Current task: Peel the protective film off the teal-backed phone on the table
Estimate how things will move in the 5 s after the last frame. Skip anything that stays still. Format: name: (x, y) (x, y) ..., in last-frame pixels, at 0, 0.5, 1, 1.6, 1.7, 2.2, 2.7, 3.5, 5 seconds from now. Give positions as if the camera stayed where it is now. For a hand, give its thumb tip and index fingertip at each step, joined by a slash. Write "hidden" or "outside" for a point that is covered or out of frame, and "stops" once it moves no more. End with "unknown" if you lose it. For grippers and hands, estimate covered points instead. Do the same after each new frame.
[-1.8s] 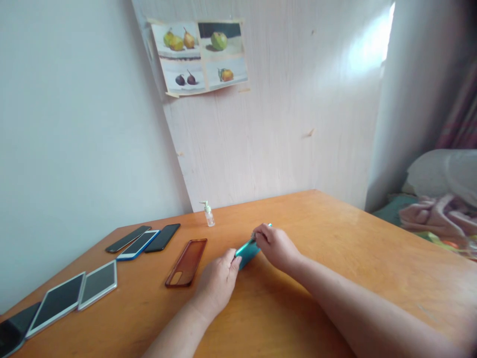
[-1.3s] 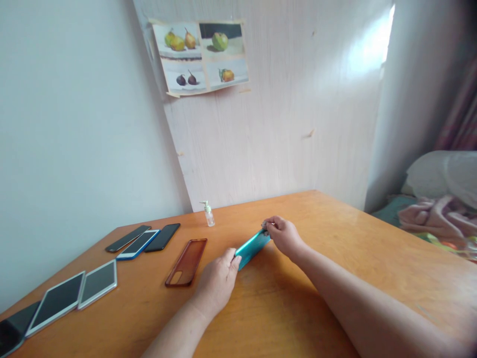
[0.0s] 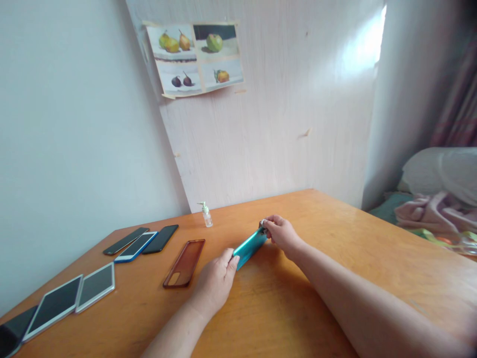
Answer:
teal-backed phone: (250, 248) (257, 236) (250, 248) (258, 237) (260, 235) (248, 250) (260, 236) (246, 251) (246, 252)
small white cleaning wipe: (263, 224) (234, 253) (261, 225) (234, 250) (236, 248) (259, 226) (234, 250) (246, 238) (244, 239)
right hand: (264, 223)/(262, 225) (238, 252)/(235, 255) (262, 224)/(260, 227) (237, 253)/(235, 255) (240, 248)/(239, 251) (260, 225)/(258, 228) (238, 251)/(236, 253) (249, 236)/(249, 240) (247, 237)/(247, 241)

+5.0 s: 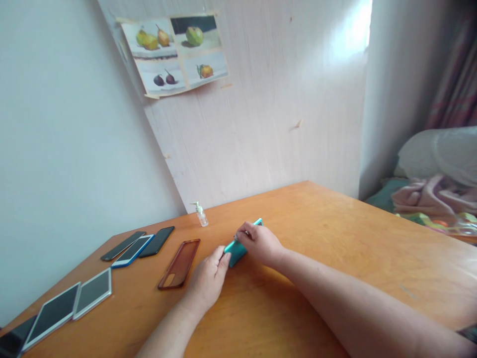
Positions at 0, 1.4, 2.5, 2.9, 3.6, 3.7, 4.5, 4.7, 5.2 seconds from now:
teal-backed phone: (238, 250) (241, 245) (253, 230) (238, 248) (239, 247) (238, 248) (237, 252) (238, 249) (240, 246)
small white cleaning wipe: (236, 237) (251, 221) (228, 247) (239, 233) (243, 229) (239, 233) (233, 242) (237, 236) (246, 227)
right hand: (239, 235)/(240, 239) (251, 220)/(251, 225) (231, 247)/(230, 248) (241, 232)/(242, 237) (244, 227)/(245, 233) (241, 232)/(242, 236) (236, 240)/(234, 243) (239, 234)/(239, 239) (246, 225)/(247, 231)

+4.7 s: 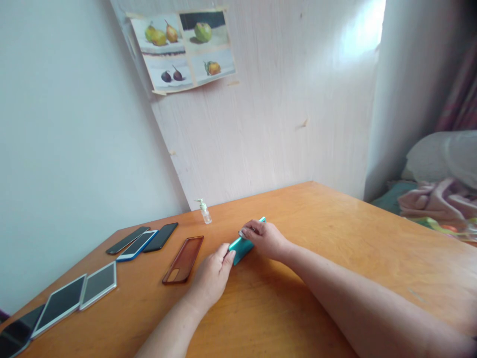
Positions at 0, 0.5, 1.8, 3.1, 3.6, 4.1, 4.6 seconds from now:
small white cleaning wipe: (241, 234) (250, 225) (246, 229) (247, 226) (257, 219) (263, 230) (262, 229)
right hand: (243, 232)/(243, 237) (251, 223)/(251, 229) (248, 227)/(251, 234) (248, 226)/(248, 231) (258, 217)/(254, 222) (264, 230)/(268, 237) (265, 231)/(266, 236)

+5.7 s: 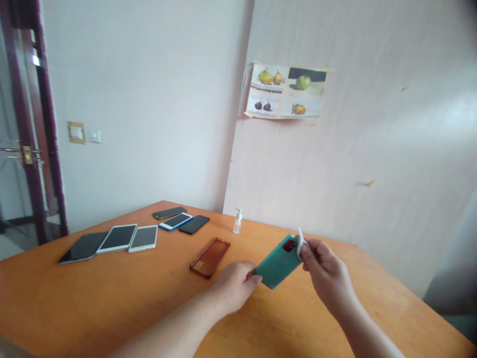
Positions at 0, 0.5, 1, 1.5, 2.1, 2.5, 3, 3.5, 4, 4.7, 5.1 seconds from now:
teal-backed phone: (279, 264) (270, 264) (249, 257) (254, 252) (248, 250) stops
small white cleaning wipe: (300, 244) (278, 241) (252, 231) (270, 231) (254, 247) (260, 244) (254, 248) (249, 245) (259, 240) (252, 243) (256, 241)
left hand: (260, 278)/(252, 287) (257, 281)/(253, 283) (244, 246)/(245, 253) (247, 250)/(244, 260) stops
right hand: (301, 248)/(298, 247) (280, 250)/(277, 245) (255, 236)/(255, 240) (274, 226)/(274, 235) (255, 237)/(257, 245) (261, 234)/(262, 243) (256, 237)/(257, 245) (254, 239)/(255, 247) (260, 235)/(262, 243) (256, 238)/(257, 246) (259, 236)/(260, 244)

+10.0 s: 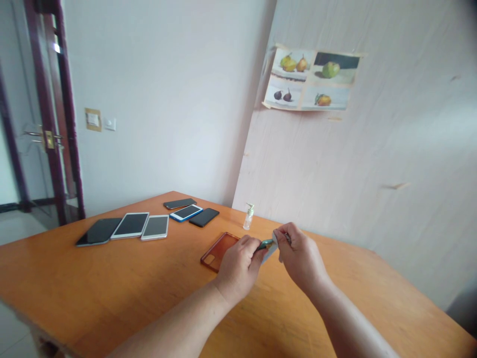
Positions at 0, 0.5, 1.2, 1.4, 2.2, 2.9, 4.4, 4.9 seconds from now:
teal-backed phone: (268, 248) (268, 248) (265, 248) (267, 248) (266, 248) (265, 247) (266, 254) (277, 262)
small white cleaning wipe: (275, 239) (274, 239) (270, 240) (273, 239) (271, 241) (269, 241) (280, 244) (283, 246)

